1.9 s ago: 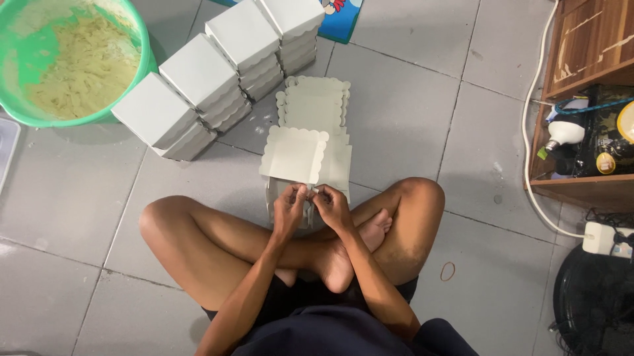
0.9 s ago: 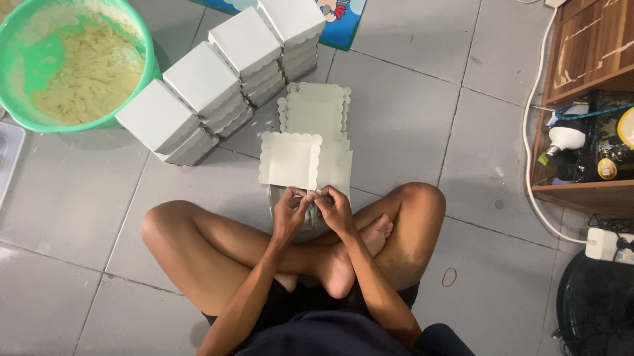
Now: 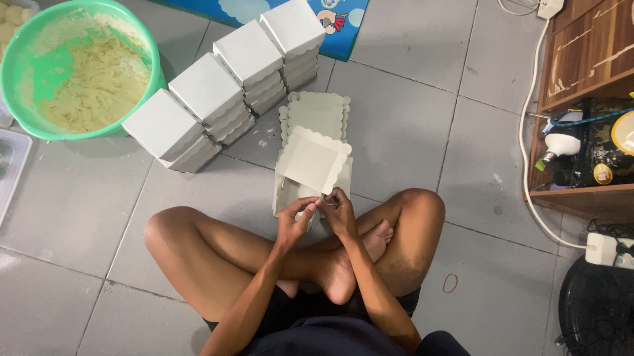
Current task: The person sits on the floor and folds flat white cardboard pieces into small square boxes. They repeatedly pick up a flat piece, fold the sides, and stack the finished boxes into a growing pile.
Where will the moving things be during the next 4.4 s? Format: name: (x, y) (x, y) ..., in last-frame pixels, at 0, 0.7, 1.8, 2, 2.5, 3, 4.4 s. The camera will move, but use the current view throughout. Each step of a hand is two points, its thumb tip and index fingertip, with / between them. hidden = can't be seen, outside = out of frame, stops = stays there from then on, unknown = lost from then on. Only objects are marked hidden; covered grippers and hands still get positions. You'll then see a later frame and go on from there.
white scalloped cardboard box: (307, 181) (306, 181) (314, 189) (315, 189) (304, 189) (304, 194) (299, 198)
left hand: (315, 203)/(319, 198) (326, 213)/(321, 200) (299, 200)/(307, 197) (331, 209)/(328, 194) (325, 203)/(320, 199) (316, 199)/(312, 203) (308, 198)/(310, 192)
right hand: (317, 200)/(327, 202) (324, 194)/(325, 208) (331, 184)/(336, 183) (336, 183)/(338, 186) (324, 190)/(328, 192) (325, 189)/(326, 196) (312, 201)/(317, 202)

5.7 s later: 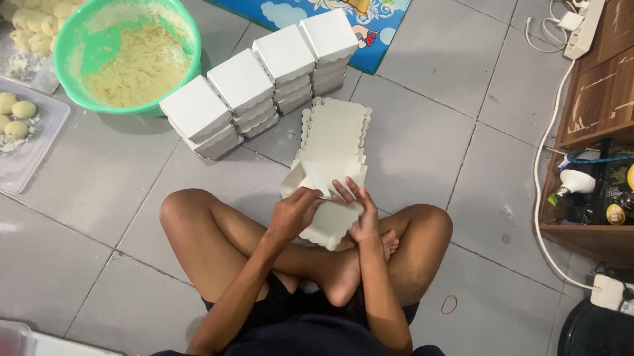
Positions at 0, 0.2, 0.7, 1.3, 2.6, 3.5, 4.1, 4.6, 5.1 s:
white scalloped cardboard box: (319, 203) (311, 196) (335, 202) (318, 210) (318, 202) (317, 205) (314, 213) (313, 212) (311, 206)
left hand: (321, 200)/(323, 198) (307, 185)/(305, 183) (321, 199)/(317, 180) (301, 169)/(308, 161) (296, 169)/(290, 157) (292, 175)/(298, 168) (290, 180)/(302, 177) (298, 183)/(305, 172) (349, 192)/(337, 186)
right hand: (363, 187)/(347, 179) (352, 201)/(342, 183) (366, 179)/(364, 177) (340, 180)/(348, 177) (341, 171)/(341, 162) (343, 174)/(347, 166) (338, 178)/(338, 173) (334, 182)/(333, 177) (357, 182)/(353, 180)

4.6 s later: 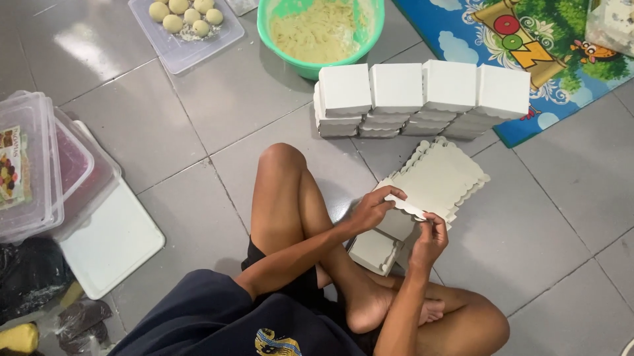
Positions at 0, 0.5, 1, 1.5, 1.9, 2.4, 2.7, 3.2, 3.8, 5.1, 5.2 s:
white scalloped cardboard box: (386, 234) (391, 229) (389, 226) (390, 224) (390, 227) (396, 230) (399, 235) (398, 230) (434, 219) (420, 196) (423, 196)
left hand: (392, 201)/(405, 196) (440, 240)/(431, 227) (432, 234)/(432, 231) (424, 232)/(428, 230) (427, 241)/(429, 237) (433, 245)/(433, 241) (428, 247)/(429, 245) (435, 248)/(432, 241) (423, 260)/(431, 268) (399, 230)/(392, 226) (399, 226)/(392, 225)
right hand: (421, 221)/(424, 216) (447, 236)/(444, 231) (434, 236)/(440, 233) (432, 238)/(430, 236) (437, 242)/(433, 240) (436, 245)/(433, 244) (430, 251)/(430, 253) (430, 249)/(433, 252) (482, 271)/(479, 249) (411, 232)/(418, 231) (411, 232)/(419, 230)

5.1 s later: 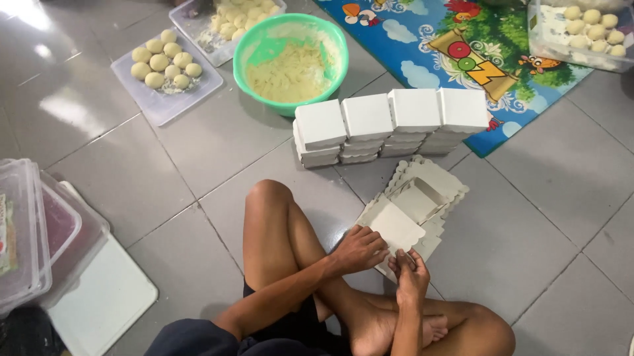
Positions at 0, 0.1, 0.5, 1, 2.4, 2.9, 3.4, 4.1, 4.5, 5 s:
white scalloped cardboard box: (404, 215) (407, 214) (407, 216) (405, 212) (404, 217) (400, 251) (389, 235) (398, 207) (395, 205) (390, 222)
left hand: (388, 250)/(381, 247) (388, 246)/(381, 246) (385, 243)/(378, 244) (387, 244)/(382, 249) (394, 252)/(397, 252) (394, 217)/(403, 208) (382, 208)/(382, 202) (371, 192)/(376, 204) (370, 171)/(381, 189) (390, 202)/(381, 198)
right hand: (401, 251)/(408, 249) (400, 251)/(409, 248) (391, 248)/(388, 253) (391, 251)/(388, 252) (387, 258)/(398, 253) (413, 261)/(448, 227) (407, 237)/(408, 239) (430, 222)/(420, 213) (449, 216)/(418, 207) (412, 217)/(412, 219)

